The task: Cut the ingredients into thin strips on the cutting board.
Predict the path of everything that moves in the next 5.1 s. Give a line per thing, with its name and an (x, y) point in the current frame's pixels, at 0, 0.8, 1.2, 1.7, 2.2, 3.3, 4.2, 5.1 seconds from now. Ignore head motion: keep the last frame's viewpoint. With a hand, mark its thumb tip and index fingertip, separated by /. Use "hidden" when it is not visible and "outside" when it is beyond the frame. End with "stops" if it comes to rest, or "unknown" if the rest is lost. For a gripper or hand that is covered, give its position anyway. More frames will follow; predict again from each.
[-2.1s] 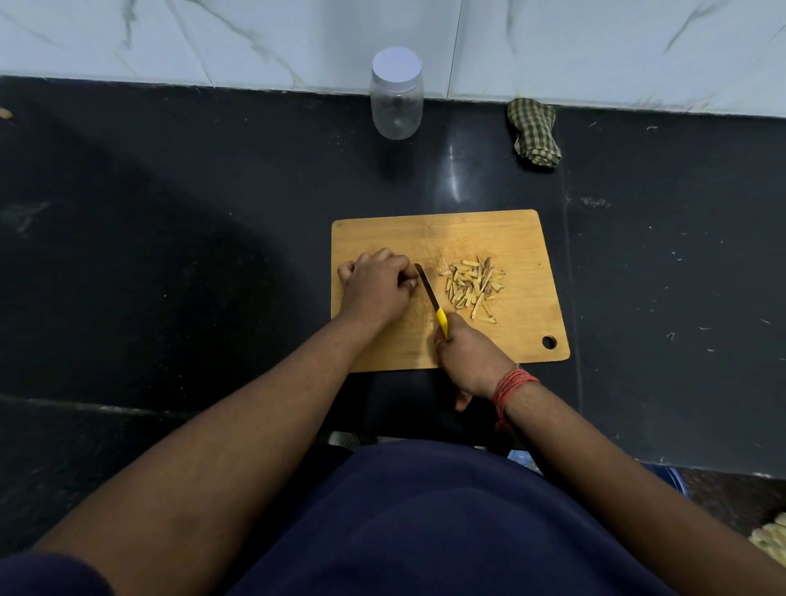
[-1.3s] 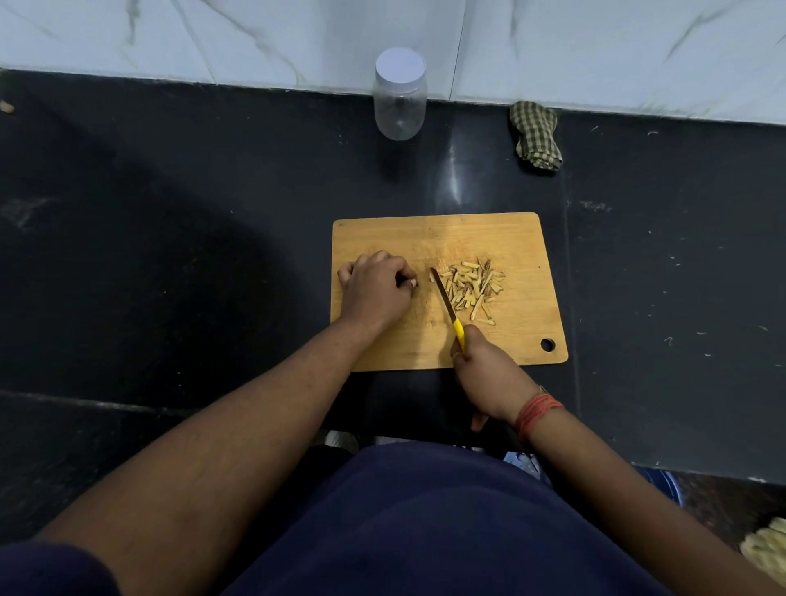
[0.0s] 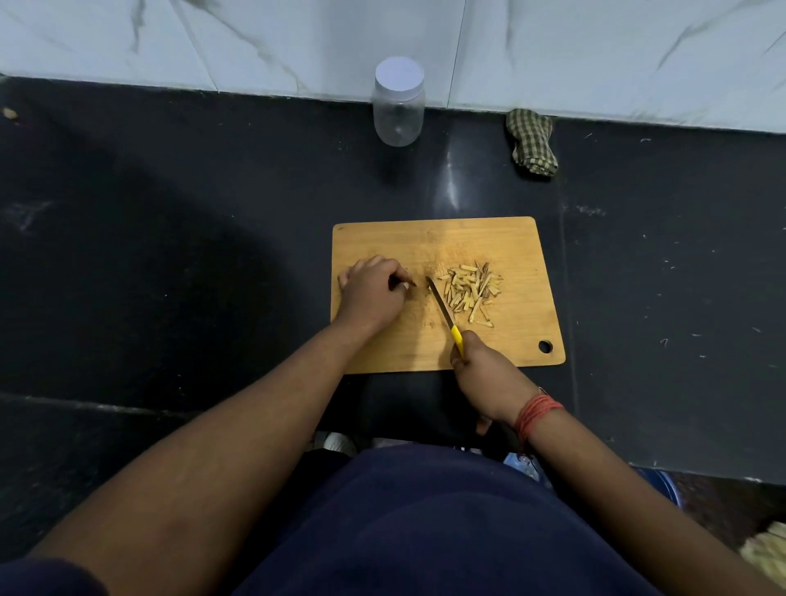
yellow-handled knife: (452, 324) (454, 330) (458, 326) (443, 324) (432, 319) (430, 324) (434, 330) (444, 355)
piece of ginger: (407, 285) (382, 294) (399, 292) (412, 295) stops
left hand: (406, 279)/(412, 279) (375, 300)/(375, 280) (402, 292)/(393, 282) (412, 291)/(410, 281) (410, 292)/(409, 293) (406, 294)/(405, 295) (406, 295)/(405, 283) (408, 293)/(404, 282)
right hand: (458, 356)/(450, 343) (462, 361)/(454, 344) (464, 359)/(456, 341) (448, 355)/(442, 339) (438, 353)/(430, 340) (435, 370)/(431, 343) (444, 369)/(437, 355) (457, 382)/(455, 369)

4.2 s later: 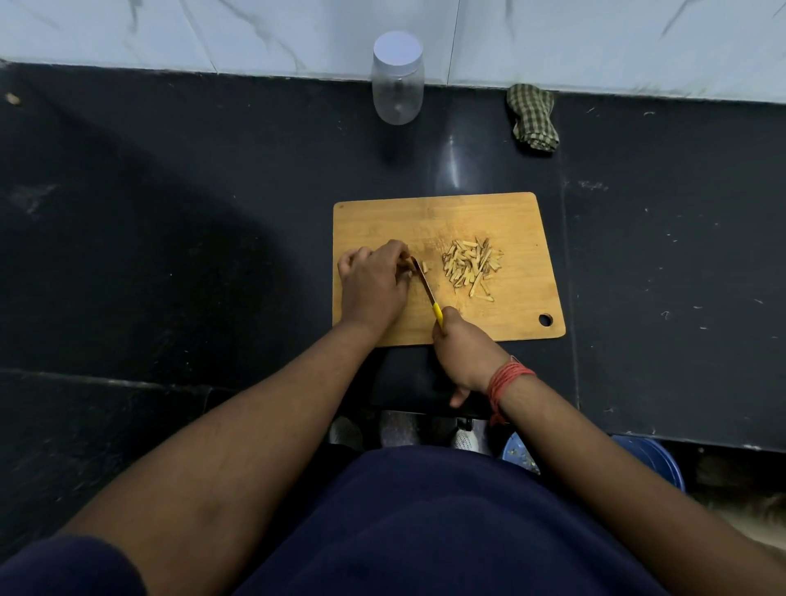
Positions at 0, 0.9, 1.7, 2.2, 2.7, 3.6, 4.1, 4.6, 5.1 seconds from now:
yellow-handled knife: (435, 304) (445, 329) (443, 308) (457, 312) (465, 305) (433, 299) (435, 311) (434, 296) (442, 328)
piece of ginger: (408, 267) (408, 270) (367, 268) (371, 262) (399, 263) (408, 270) stops
left hand: (407, 271)/(406, 258) (409, 269)/(405, 258) (364, 272)/(366, 260) (370, 266)/(369, 252) (402, 270)/(395, 243) (404, 272)/(406, 263) (401, 270)/(400, 269) stops
right hand: (444, 341)/(437, 328) (457, 354)/(456, 342) (454, 340)/(449, 325) (467, 344)/(459, 325) (472, 336)/(463, 317) (436, 325)/(430, 306) (442, 346)/(433, 331) (442, 324)/(432, 305) (449, 354)/(442, 342)

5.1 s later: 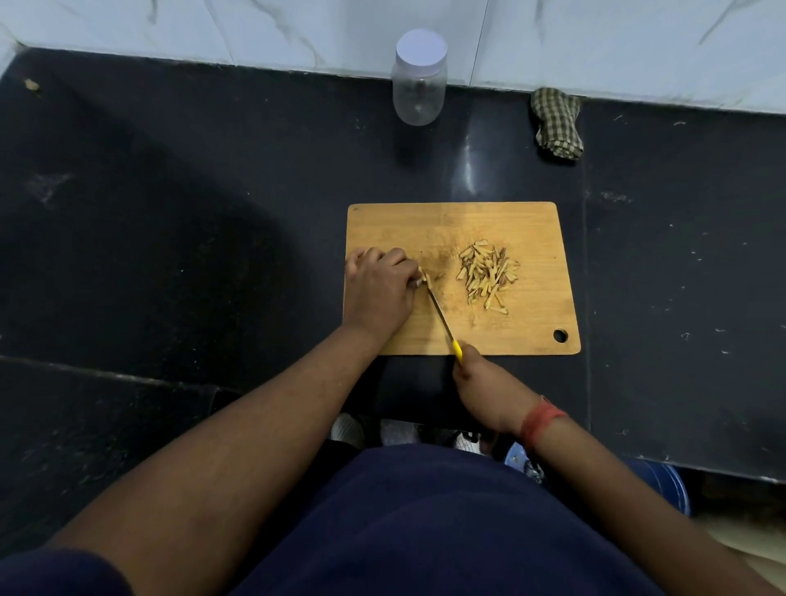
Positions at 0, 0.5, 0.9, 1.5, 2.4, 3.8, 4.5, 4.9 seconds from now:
yellow-handled knife: (453, 339) (445, 307) (442, 312) (448, 306) (444, 321) (472, 321) (464, 332) (459, 329)
left hand: (414, 279)/(414, 276) (414, 279)/(414, 274) (415, 278)/(412, 276) (416, 279)/(413, 277) (414, 279)/(410, 278) (404, 288)/(395, 286) (419, 286)/(418, 273) (425, 286)/(426, 274)
right hand: (459, 367)/(453, 353) (454, 335)/(444, 311) (442, 343)/(436, 331) (451, 337)/(443, 317) (451, 352)/(441, 345) (475, 352)/(469, 338) (466, 363)/(460, 355) (458, 357)/(452, 347)

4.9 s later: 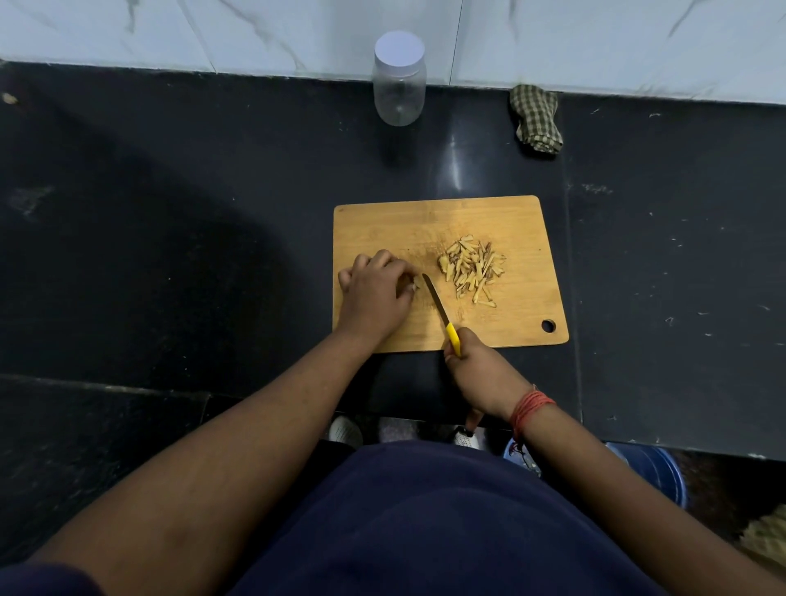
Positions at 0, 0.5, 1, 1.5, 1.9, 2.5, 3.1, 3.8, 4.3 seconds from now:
yellow-handled knife: (448, 323) (441, 319) (439, 323) (453, 327) (439, 327) (466, 319) (467, 314) (597, 275) (596, 276)
left hand: (413, 283)/(414, 271) (413, 284)/(413, 279) (412, 282)/(411, 277) (412, 284)/(408, 278) (395, 289)/(400, 276) (399, 290)/(402, 278) (398, 295)/(403, 282) (475, 283)/(457, 236) (499, 276)/(480, 227)
right hand: (449, 351)/(443, 342) (440, 347)/(435, 347) (440, 351)/(434, 348) (458, 354)/(452, 335) (450, 356)/(448, 349) (470, 348)/(464, 342) (467, 341)/(462, 337) (603, 290)/(610, 299) (599, 297)/(617, 295)

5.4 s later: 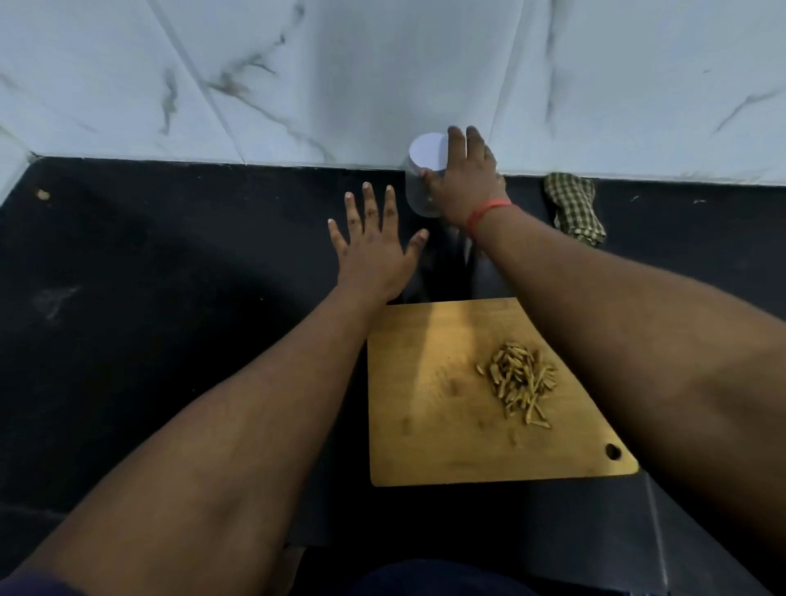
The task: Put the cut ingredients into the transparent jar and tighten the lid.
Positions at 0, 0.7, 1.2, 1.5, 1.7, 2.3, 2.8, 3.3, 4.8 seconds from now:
transparent jar: (426, 184) (452, 264) (431, 323) (429, 321) (428, 321) (426, 327) (426, 325) (421, 331) (415, 326)
white jar lid: (432, 152) (464, 233) (446, 300) (444, 300) (440, 304) (439, 317) (438, 314) (475, 301) (476, 342)
bunch of ginger strips: (521, 380) (521, 380) (521, 380) (521, 380) (521, 380) (521, 380) (521, 380) (521, 380) (504, 390)
left hand: (422, 230)/(386, 190) (460, 288)/(412, 230) (458, 353)/(404, 296) (458, 352)/(414, 292) (465, 346)/(417, 283) (463, 348)/(434, 289) (460, 357)/(422, 284) (452, 367)/(407, 301) (447, 359)/(395, 300)
right hand: (424, 170)/(455, 131) (439, 244)/(473, 213) (424, 317)/(446, 266) (419, 318)/(440, 264) (415, 326)/(436, 265) (425, 332)/(398, 285) (426, 334)/(426, 271) (456, 314)/(482, 278) (512, 370)/(493, 361)

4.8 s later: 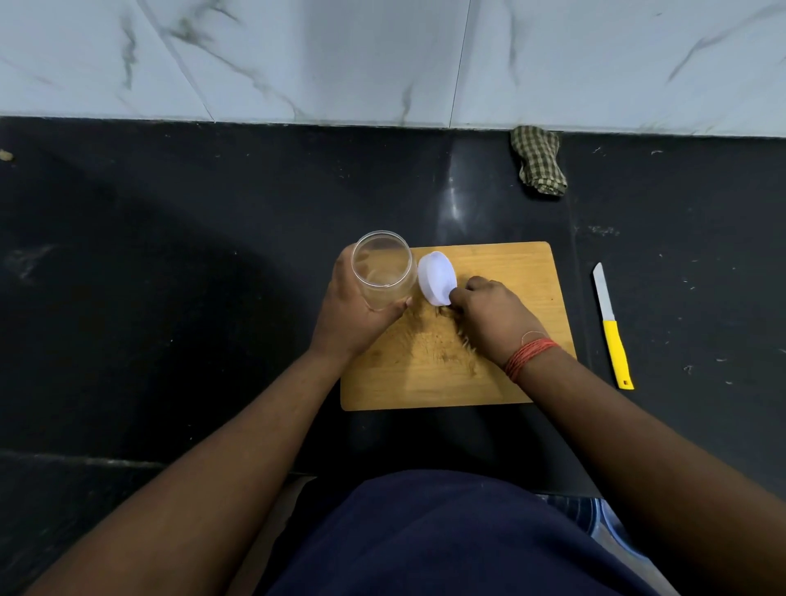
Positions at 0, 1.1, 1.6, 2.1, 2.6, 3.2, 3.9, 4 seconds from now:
white jar lid: (436, 279) (436, 279) (436, 279) (438, 249) (440, 263) stops
right hand: (474, 309)/(457, 302) (384, 243)/(372, 241) (427, 230)/(413, 218) (427, 278)/(433, 218) (505, 260)/(493, 249) (467, 302)/(485, 281) (486, 319)/(471, 310) (488, 315)/(475, 309)

